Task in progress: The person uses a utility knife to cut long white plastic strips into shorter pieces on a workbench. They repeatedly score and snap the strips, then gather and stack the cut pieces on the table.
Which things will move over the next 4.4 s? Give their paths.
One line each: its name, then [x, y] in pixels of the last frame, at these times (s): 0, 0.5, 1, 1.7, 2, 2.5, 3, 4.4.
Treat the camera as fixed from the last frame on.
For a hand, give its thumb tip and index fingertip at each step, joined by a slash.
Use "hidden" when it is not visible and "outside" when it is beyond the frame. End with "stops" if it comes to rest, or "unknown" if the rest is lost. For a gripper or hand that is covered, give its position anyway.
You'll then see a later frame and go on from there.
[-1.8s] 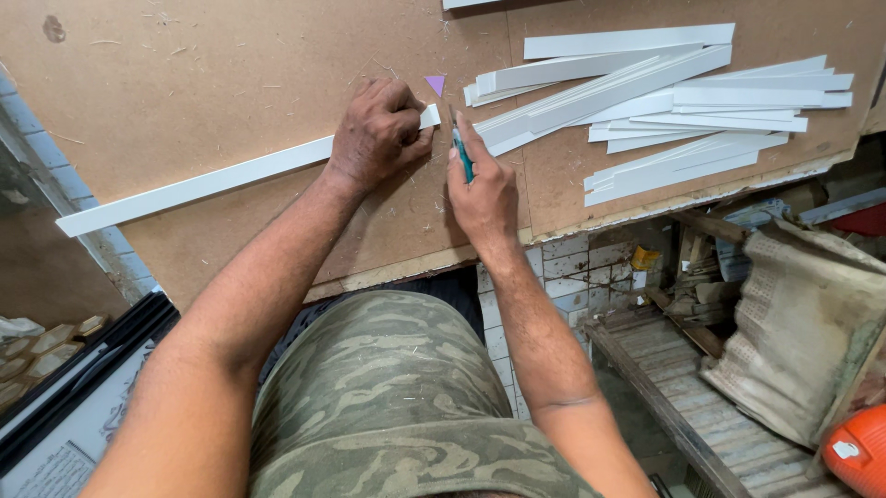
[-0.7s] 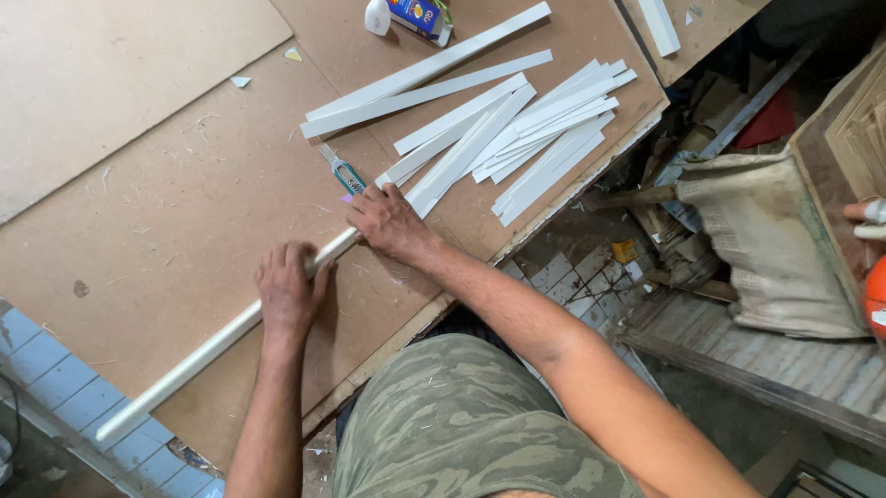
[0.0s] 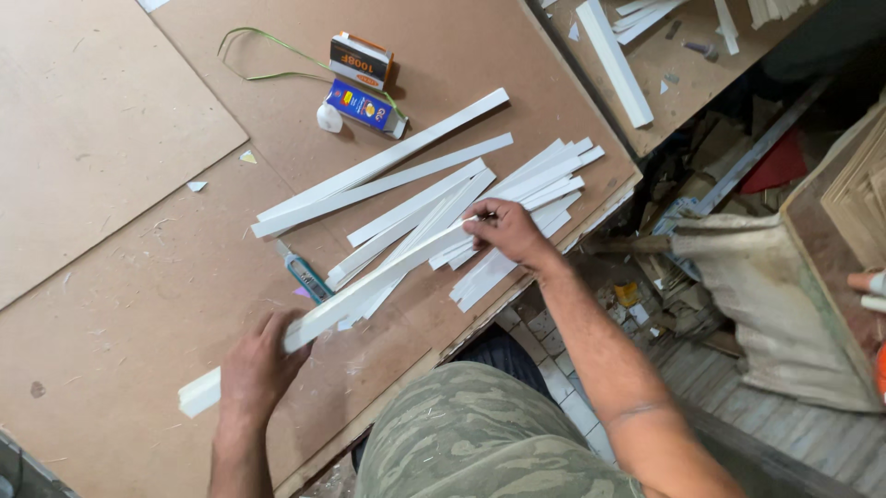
stack of long white plastic strips: [339, 307] [395, 176] [395, 176] [393, 146] [389, 154] stops
long white plastic strip: [385, 184] [389, 184] [391, 189] [389, 160] [386, 166] [393, 165] hidden hidden
bunch of short white plastic strips: [471, 221] [471, 221] [471, 221] [471, 221] [471, 221] [471, 221] [470, 224] [512, 193]
left hand: [314, 344]/[296, 316] [365, 196]/[364, 177] [357, 199]/[358, 172] [348, 183]/[338, 160] [350, 192]/[341, 167] [345, 197]/[337, 166] [443, 256]/[411, 194] [416, 232]/[403, 234]
right hand: [465, 226]/[464, 220] [503, 141]/[503, 121] [510, 152]/[514, 138] [494, 96]/[497, 84] [491, 106]/[485, 94] [488, 130]/[497, 58] [528, 216]/[513, 175] [541, 189]/[533, 172]

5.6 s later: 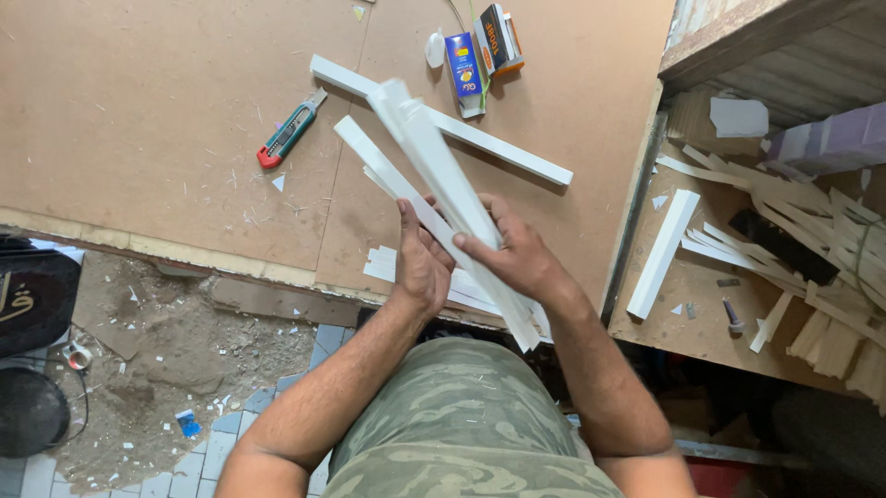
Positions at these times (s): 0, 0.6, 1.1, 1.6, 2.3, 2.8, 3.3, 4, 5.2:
bunch of short white plastic strips: [436, 194] [372, 111] [432, 218] [426, 214] [420, 184] [419, 214] [419, 225] [435, 231] [431, 227]
left hand: [402, 205]/[437, 198] [415, 157]/[410, 129] [464, 232]/[451, 185] [451, 249]/[436, 180] [450, 208]/[432, 166] [453, 237]/[450, 199] [451, 250]/[429, 218] [431, 256]/[452, 220] [414, 227]/[419, 197]
right hand: [458, 242]/[467, 203] [408, 213]/[426, 176] [404, 214]/[412, 199] [403, 216]/[419, 186] [452, 200]/[450, 183] [411, 215]/[418, 193] [410, 233]/[416, 218] [405, 222]/[410, 212] [395, 226]/[400, 220]

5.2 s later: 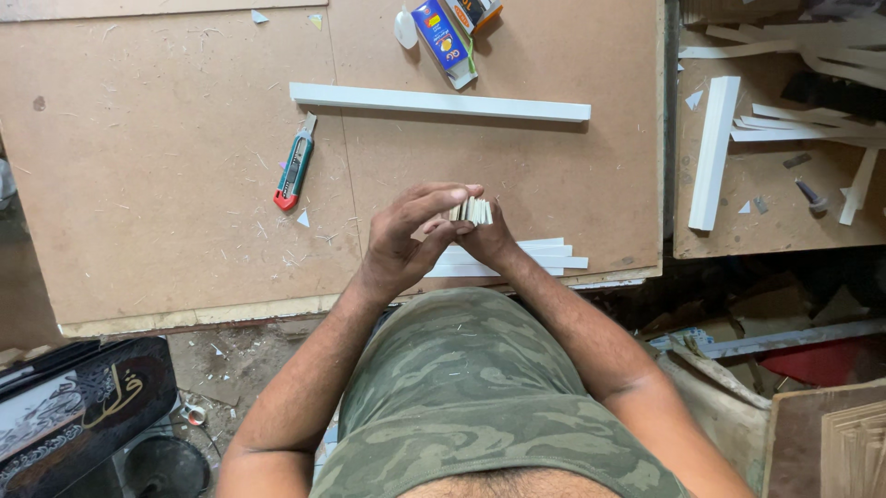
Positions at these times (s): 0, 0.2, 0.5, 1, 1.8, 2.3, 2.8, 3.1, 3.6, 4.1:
bunch of short white plastic strips: [471, 212] [473, 201] [471, 207] [460, 225] [288, 232] [435, 190] [532, 247] [537, 247] [537, 254] [584, 185]
left hand: [460, 223]/[458, 193] [459, 213]/[461, 187] [470, 222]/[455, 159] [490, 247]/[488, 216] [301, 210]/[294, 203] [455, 186]/[453, 150] [559, 263]/[555, 235] [565, 273]/[567, 237] [571, 267]/[568, 241] [646, 204]/[635, 192]
right hand: [434, 222]/[436, 213] [434, 226]/[444, 207] [434, 227]/[439, 211] [438, 244]/[430, 227] [501, 272]/[507, 256] [483, 231]/[480, 196] [497, 266]/[500, 240] [512, 238]/[494, 226] [499, 247]/[495, 231] [590, 248]/[594, 207]

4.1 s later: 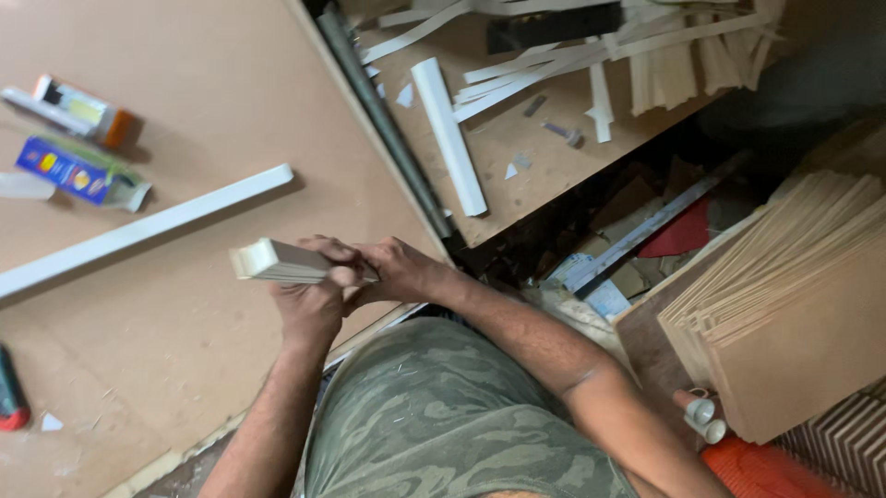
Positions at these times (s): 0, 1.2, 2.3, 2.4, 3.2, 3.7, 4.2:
bunch of short white plastic strips: [298, 264] [472, 118] stops
flat glossy black plate: [554, 28] [554, 28] [733, 44] [783, 85] hidden hidden hidden
bunch of thin flexible white strips: [547, 72] [547, 72] [547, 72] [562, 66] [620, 54] [591, 152] [649, 153]
left hand: [353, 265]/[340, 255] [471, 152]/[445, 125] [545, 95]/[541, 61] [548, 84]/[541, 33] [672, 50]/[661, 17] [528, 180]/[514, 128] [558, 218]/[516, 249]
right hand: [353, 310]/[341, 264] [486, 137]/[499, 128] [734, 56]/[721, 65] [771, 83]/[778, 95] [686, 41]/outside [824, 61]/outside [869, 61]/[838, 6]

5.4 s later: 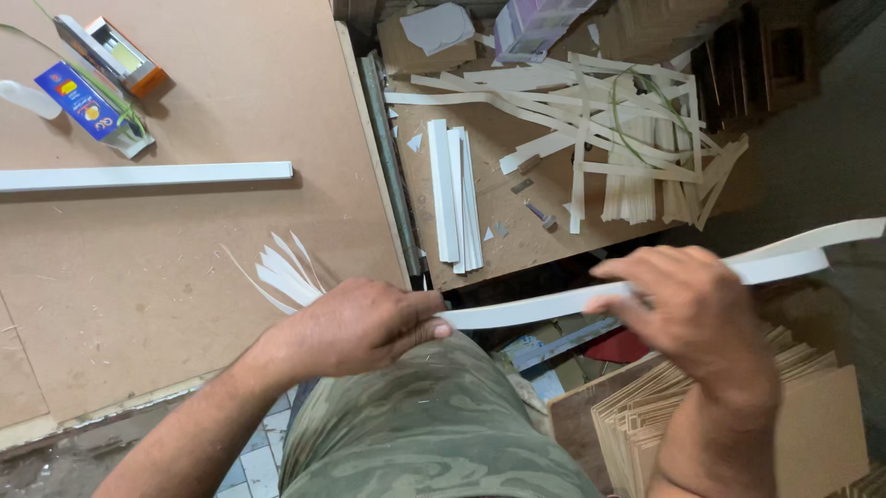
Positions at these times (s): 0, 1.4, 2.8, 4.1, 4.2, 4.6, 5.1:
bunch of thin flexible white strips: [540, 307] [544, 258] [684, 402] [470, 469] [462, 480] hidden hidden
left hand: [451, 334]/[425, 328] [486, 276]/[462, 265] [463, 250]/[472, 218] [413, 429]/[432, 417] [406, 437]/[425, 425] outside unknown
right hand: [580, 297]/[589, 274] [689, 245]/[653, 222] [752, 364]/[691, 395] [462, 479]/[472, 480] [458, 491]/[467, 494] outside outside

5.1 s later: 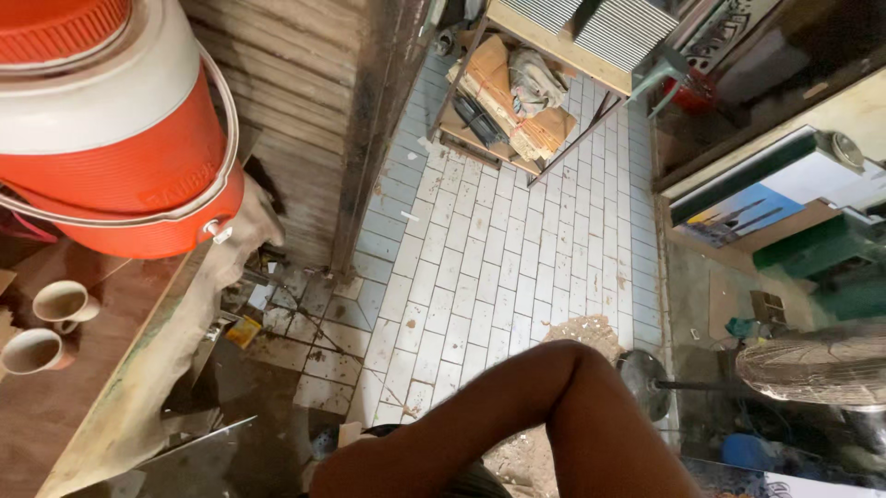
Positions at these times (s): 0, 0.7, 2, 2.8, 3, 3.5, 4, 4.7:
bunch of thin flexible white strips: hidden [303, 391] [246, 492] outside outside [360, 466] [150, 298] [210, 398]
right hand: outside [255, 366]/[246, 396] outside outside outside [294, 437]/[295, 439] [88, 296]/[48, 309] [243, 424]/[232, 407]

